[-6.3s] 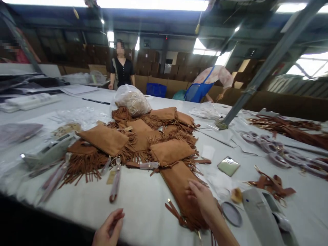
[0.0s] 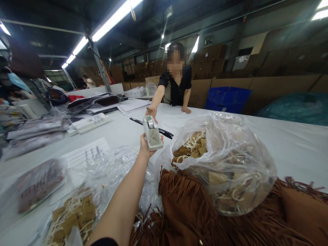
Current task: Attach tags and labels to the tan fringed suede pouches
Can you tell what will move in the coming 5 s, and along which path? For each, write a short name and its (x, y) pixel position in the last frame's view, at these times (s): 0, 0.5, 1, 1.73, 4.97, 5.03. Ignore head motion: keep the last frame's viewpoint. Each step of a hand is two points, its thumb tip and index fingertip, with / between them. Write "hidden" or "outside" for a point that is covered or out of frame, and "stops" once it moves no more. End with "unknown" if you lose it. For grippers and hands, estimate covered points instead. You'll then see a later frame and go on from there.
grey tape dispenser: (153, 133) (151, 136) (162, 115) (162, 115) hidden hidden
left hand: (146, 132)/(157, 130) (147, 132)/(155, 131) (143, 141)/(153, 150) unknown

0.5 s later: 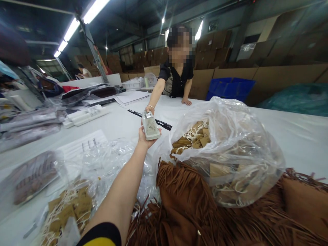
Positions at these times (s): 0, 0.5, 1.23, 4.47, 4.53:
grey tape dispenser: (150, 126) (161, 102) (161, 102) hidden hidden
left hand: (145, 123)/(154, 122) (140, 131)/(152, 141) unknown

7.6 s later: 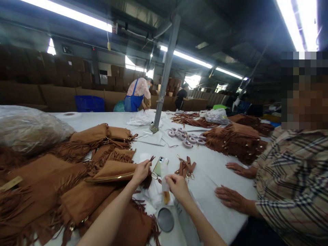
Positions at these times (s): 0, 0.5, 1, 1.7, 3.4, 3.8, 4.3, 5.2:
tan fringed suede pouch: (114, 172) (115, 165) (125, 151) (109, 148) (107, 170) (111, 171) (113, 171) (123, 165)
clear plastic strap sleeve: (166, 180) (164, 190) (167, 171) hidden hidden hidden hidden hidden
white tissue paper strip: hidden hidden hidden hidden hidden hidden (171, 168) (174, 176)
left hand: (151, 162)/(151, 167) (144, 138)/(145, 142) (117, 142)/(120, 144) (86, 135)/(90, 136) (78, 164)/(81, 164) (81, 160)/(84, 160) (86, 160)/(89, 161) (105, 151)/(109, 151)
right hand: (166, 179)/(166, 186) (166, 186)/(165, 193) (170, 171)/(168, 169) (144, 162)/(147, 164) unknown

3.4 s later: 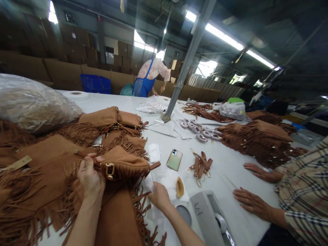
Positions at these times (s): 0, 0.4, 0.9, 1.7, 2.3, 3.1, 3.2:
tan fringed suede pouch: (123, 165) (127, 165) (129, 166) (140, 160) (141, 161) (148, 165) (152, 165)
clear plastic strap sleeve: hidden hidden hidden hidden (166, 193) (207, 163) (207, 166)
white tissue paper strip: hidden hidden (190, 166) (193, 175) stops
left hand: (90, 155)/(94, 155) (94, 151)/(97, 151) (100, 152)/(103, 152) (121, 142)/(125, 143) (119, 144)/(121, 143) (141, 155)/(142, 155) (150, 155)/(150, 157)

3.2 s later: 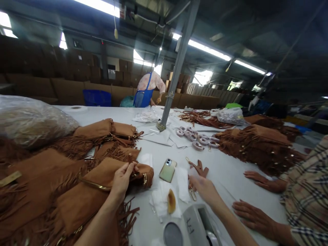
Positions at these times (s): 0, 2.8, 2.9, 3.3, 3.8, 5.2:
clear plastic strap sleeve: (194, 174) (157, 184) stops

